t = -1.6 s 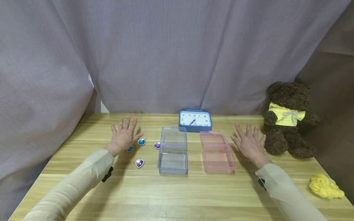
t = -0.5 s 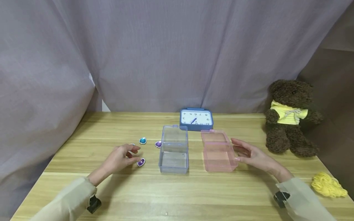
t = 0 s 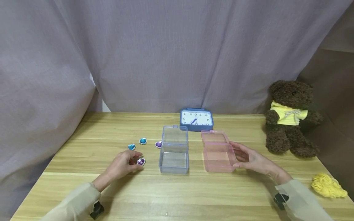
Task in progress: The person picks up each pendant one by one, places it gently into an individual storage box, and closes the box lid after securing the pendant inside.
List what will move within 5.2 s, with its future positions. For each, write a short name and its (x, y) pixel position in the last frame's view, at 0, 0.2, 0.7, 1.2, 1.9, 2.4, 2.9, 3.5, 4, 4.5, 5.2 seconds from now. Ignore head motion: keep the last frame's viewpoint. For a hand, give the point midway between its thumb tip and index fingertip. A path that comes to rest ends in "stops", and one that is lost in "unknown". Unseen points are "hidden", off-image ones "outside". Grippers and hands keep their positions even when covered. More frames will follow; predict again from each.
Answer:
purple heart pendant: (141, 161) (142, 162) (141, 160) (142, 162) (142, 155) (183, 139) (222, 151) (227, 157) (228, 161) (228, 162) (228, 166)
left hand: (149, 161) (149, 162) (148, 161) (149, 162) (150, 156) (189, 141) (228, 154) (233, 159) (233, 162) stops

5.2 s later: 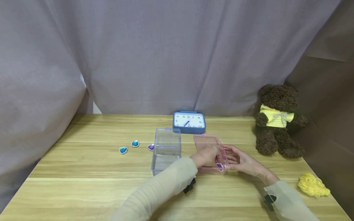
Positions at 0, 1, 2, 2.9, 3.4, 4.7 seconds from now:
purple heart pendant: (152, 147) (152, 147) (152, 147) (152, 148) (148, 150) (205, 144)
left hand: (224, 166) (185, 135) (158, 145) (158, 149) (155, 150) (209, 143)

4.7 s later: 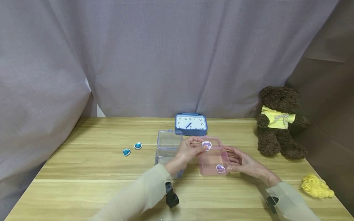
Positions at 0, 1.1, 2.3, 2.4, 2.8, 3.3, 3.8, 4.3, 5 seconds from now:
purple heart pendant: (206, 145) (217, 151) (221, 155) (221, 155) (221, 156) (221, 157) (220, 158) (219, 158) (215, 158)
left hand: (211, 144) (222, 151) (226, 155) (226, 155) (225, 156) (224, 157) (223, 157) (223, 158) (223, 146)

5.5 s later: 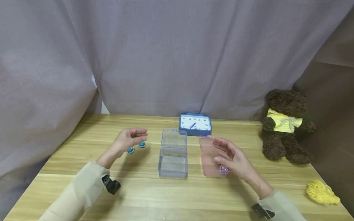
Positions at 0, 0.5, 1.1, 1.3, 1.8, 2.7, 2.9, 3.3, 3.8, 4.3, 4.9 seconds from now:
blue heart pendant: (131, 150) (131, 150) (130, 149) (130, 149) (129, 151) (174, 157) (176, 160) (180, 165) (181, 169) stops
left hand: (154, 134) (135, 142) (137, 147) (138, 148) (136, 150) (179, 155) (182, 158) (185, 162) (184, 166) (184, 168) (172, 150)
right hand: (221, 149) (191, 159) stops

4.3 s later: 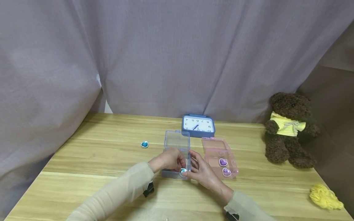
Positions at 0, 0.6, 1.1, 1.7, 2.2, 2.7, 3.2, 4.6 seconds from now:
blue heart pendant: (144, 144) (144, 144) (144, 144) (145, 144) (145, 144) (145, 143) (158, 143) (183, 159)
left hand: (187, 169) (176, 150) (149, 139) (153, 141) (153, 144) (152, 142) (165, 144) (189, 159)

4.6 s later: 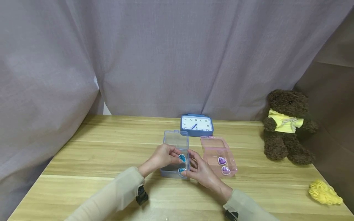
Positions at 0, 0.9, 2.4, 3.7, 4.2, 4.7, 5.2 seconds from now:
blue heart pendant: (182, 171) (182, 171) (182, 171) (178, 164) (176, 165) stops
blue heart pendant: (182, 158) (184, 159) (181, 162) (177, 155) (175, 155) (176, 155) (173, 153)
clear blue plastic box: (175, 162) (175, 162) (175, 162) (171, 156) (169, 157) stops
left hand: (187, 158) (188, 158) (174, 140) (166, 151) (164, 153) stops
right hand: (191, 160) (190, 160) (191, 161) (192, 151) (188, 153) stops

